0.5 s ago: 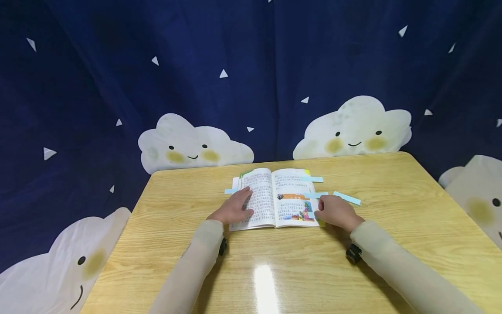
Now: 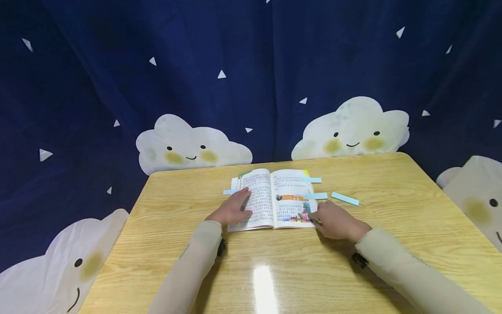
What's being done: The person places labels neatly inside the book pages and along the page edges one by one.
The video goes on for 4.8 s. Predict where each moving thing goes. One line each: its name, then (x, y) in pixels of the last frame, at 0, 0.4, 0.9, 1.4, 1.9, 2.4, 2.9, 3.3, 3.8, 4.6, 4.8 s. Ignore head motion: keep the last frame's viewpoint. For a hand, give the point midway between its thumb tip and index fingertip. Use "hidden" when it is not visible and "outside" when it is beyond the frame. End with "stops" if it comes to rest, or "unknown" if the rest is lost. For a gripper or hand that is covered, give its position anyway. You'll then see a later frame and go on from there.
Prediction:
left hand: (253, 200) (254, 200) (253, 200) (253, 198) (255, 196) (239, 186) (241, 188) (241, 177) (266, 185) (294, 204) (302, 205)
right hand: (312, 218) (314, 222) (315, 226) (297, 211) (269, 218) (271, 216) (271, 213) (289, 200) (312, 196) (322, 197) (324, 196)

